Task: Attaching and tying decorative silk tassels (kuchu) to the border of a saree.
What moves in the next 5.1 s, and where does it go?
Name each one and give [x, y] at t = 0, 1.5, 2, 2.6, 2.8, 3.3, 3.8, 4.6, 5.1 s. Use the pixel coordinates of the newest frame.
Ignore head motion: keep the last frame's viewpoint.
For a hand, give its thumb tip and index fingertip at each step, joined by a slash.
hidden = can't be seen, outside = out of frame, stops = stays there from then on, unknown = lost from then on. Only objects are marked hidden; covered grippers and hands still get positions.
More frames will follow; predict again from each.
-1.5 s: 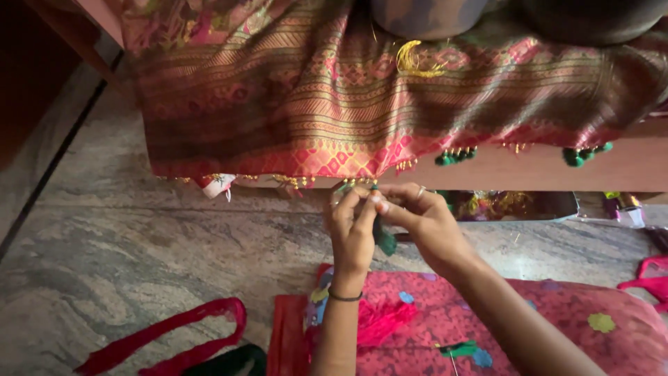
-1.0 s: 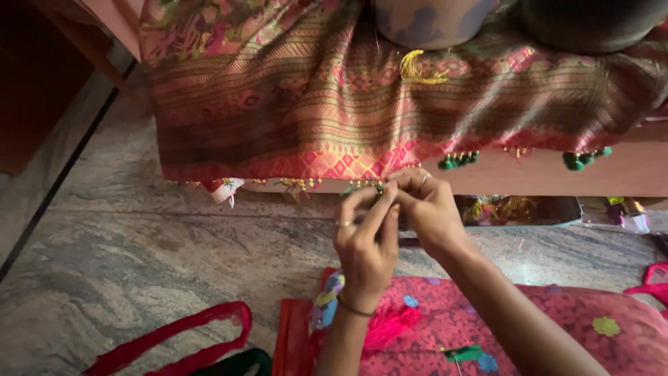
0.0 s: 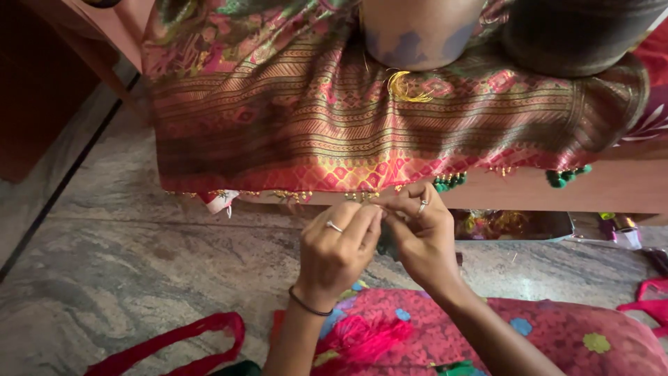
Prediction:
dark green silk thread bundle: [385, 238] [389, 256] [394, 236] [382, 250] [384, 241] [374, 234] [369, 241] [362, 254] [384, 255]
left hand: [375, 208]/[371, 207] [375, 206]/[370, 201] [376, 202]/[376, 201] [364, 199]/[386, 212] [367, 196]/[366, 220] [358, 219]/[350, 200] [352, 218]/[346, 222] [339, 229]/[340, 231] [347, 230]/[346, 231]
right hand: [384, 211]/[379, 198] [383, 201]/[382, 191] [388, 211]/[388, 202] [402, 191]/[401, 188] [387, 191]/[386, 193] outside outside [474, 362]/[483, 365] [468, 351]/[480, 357]

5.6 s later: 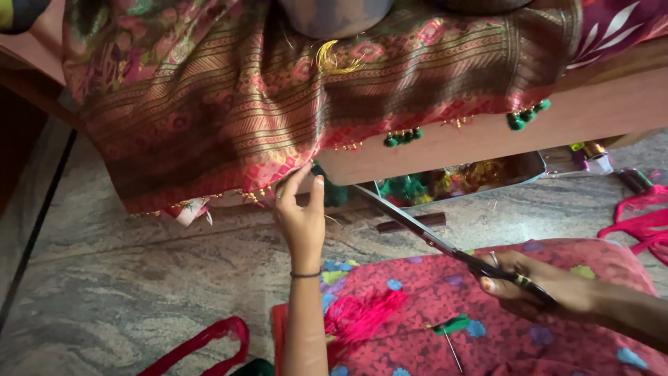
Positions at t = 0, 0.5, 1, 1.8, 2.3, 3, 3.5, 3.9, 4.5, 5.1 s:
dark green silk thread bundle: [332, 190] [357, 215] [340, 229] [338, 228] [344, 237] [443, 248] [450, 256] [450, 256] [445, 265] [329, 214]
black-handled scissors: [455, 254] [463, 251] [457, 203] [436, 191] [447, 204] hidden hidden hidden hidden hidden
left hand: [318, 178]/[306, 165] [326, 176]/[337, 173] [328, 198]/[342, 197] [330, 201]/[344, 206] [336, 205]/[346, 205] [421, 201]/[438, 202] [378, 191]/[379, 192] [311, 183]/[300, 177] [307, 179]/[306, 173] [305, 185]/[307, 183]
right hand: [487, 281]/[498, 285] [487, 281]/[498, 284] [493, 250]/[508, 224] [464, 239]/[466, 197] [478, 251]/[494, 224] [439, 292]/[432, 264] [532, 338]/[523, 322] [504, 318]/[488, 297] [478, 319]/[465, 308] [344, 215]/[335, 208]

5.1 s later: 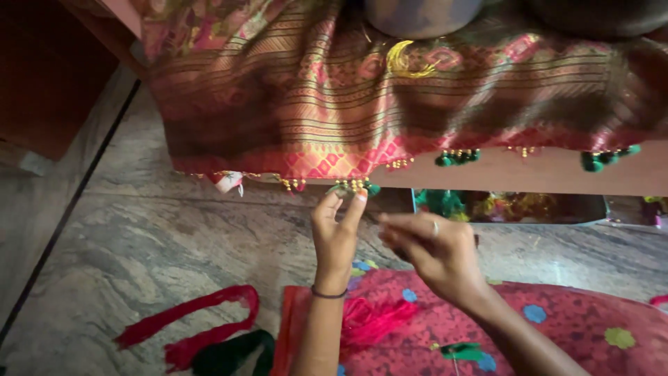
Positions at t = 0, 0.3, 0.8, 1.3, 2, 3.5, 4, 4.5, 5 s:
dark green silk thread bundle: [397, 247] [361, 225] [358, 215] [362, 228] [360, 220] [384, 236] [391, 232] [389, 234] [381, 232]
left hand: [359, 194]/[360, 192] [355, 193]/[355, 194] [358, 196]/[353, 194] [356, 199]/[349, 200] [357, 199]/[352, 196] [372, 201]/[369, 176] [385, 196]/[399, 192] [379, 187]/[395, 171] [375, 180]/[388, 151]
right hand: [395, 236]/[387, 226] [372, 193]/[369, 187] [369, 191]/[367, 188] [369, 192]/[368, 188] [368, 193]/[367, 190] [384, 191]/[384, 186] [390, 183]/[388, 174] [390, 169]/[388, 162] [394, 146]/[395, 138]

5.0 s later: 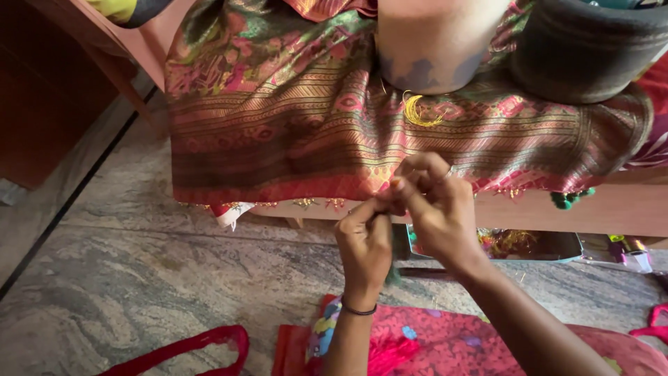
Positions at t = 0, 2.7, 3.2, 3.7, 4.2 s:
dark green silk thread bundle: [391, 256] [438, 260] [397, 267] [397, 249] [405, 237]
left hand: [380, 210]/[391, 185] [390, 229]/[386, 204] [390, 239]/[380, 241] [388, 235]/[375, 239] [391, 229]/[403, 225]
right hand: [397, 181]/[398, 174] outside [388, 337]/[384, 338] [403, 222]/[394, 225] [405, 240]/[392, 250]

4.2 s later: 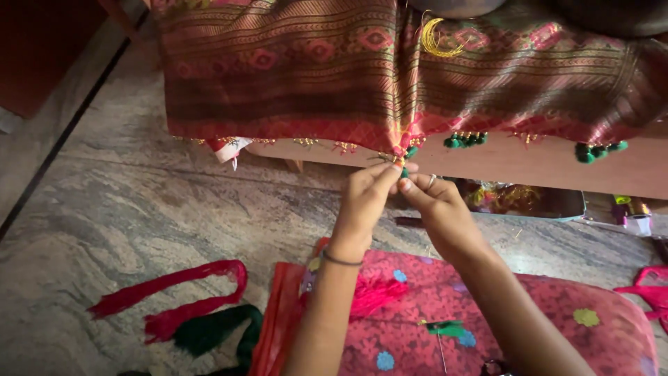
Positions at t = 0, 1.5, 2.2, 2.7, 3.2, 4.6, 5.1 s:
dark green silk thread bundle: [404, 178] [401, 206] [406, 204] [422, 207] [399, 211] [411, 198] [402, 198]
dark brown comb: [411, 221] [411, 221] [411, 221] [411, 221] [432, 225] [476, 202] [492, 204]
left hand: [391, 169]/[403, 166] [395, 187]/[407, 185] [412, 181]/[424, 178] [402, 177]/[417, 177] [393, 181]/[406, 181] [405, 172]/[413, 171] [394, 173]/[405, 172]
right hand: [404, 181]/[390, 191] [398, 176]/[386, 185] [419, 199]/[407, 196] [467, 329]/[471, 327] [439, 242]/[433, 235] [452, 194]/[441, 196] [446, 198]/[433, 199]

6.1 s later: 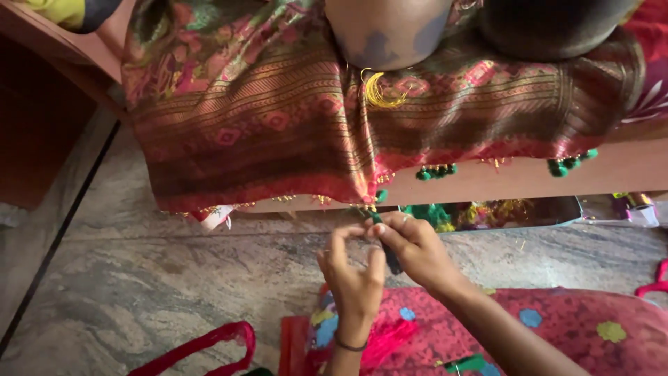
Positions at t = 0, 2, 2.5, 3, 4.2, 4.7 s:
dark green silk thread bundle: [388, 249] [372, 232] [368, 255] [376, 243] [371, 261] [361, 249]
left hand: [378, 238]/[367, 225] [366, 216]/[371, 215] [364, 219]/[370, 220] [370, 220]/[376, 220] [368, 229]/[373, 229] [363, 232]/[361, 226]

